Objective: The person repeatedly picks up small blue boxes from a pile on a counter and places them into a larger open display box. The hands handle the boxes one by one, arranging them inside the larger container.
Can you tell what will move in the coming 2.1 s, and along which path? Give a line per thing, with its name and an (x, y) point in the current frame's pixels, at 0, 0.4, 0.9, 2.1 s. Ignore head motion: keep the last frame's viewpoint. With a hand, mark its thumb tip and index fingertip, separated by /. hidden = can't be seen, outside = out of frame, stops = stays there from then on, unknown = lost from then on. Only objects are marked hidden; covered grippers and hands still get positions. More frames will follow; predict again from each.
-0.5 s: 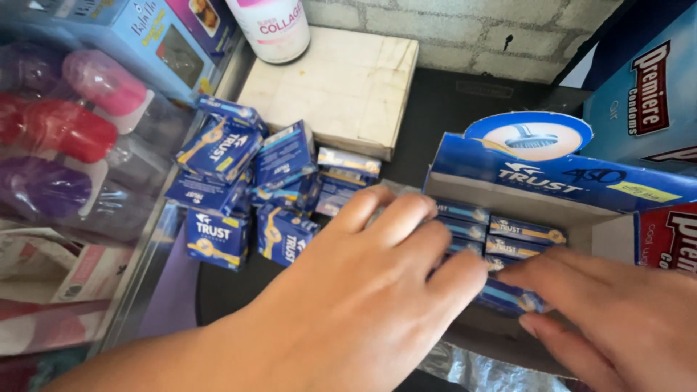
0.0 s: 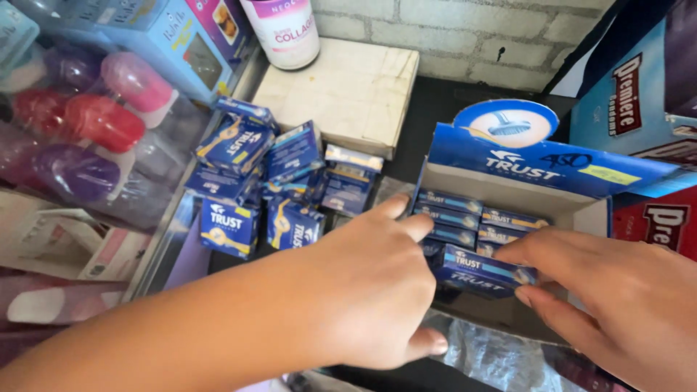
small blue Trust box: (485, 272) (462, 298) (447, 288) (448, 301)
left hand: (426, 355)/(381, 308) (411, 345)/(389, 301) (405, 304)/(395, 294) (408, 324)/(405, 292)
right hand: (529, 298)/(503, 256) (488, 328)/(474, 293) (463, 308)/(473, 287) (493, 325)/(456, 299)

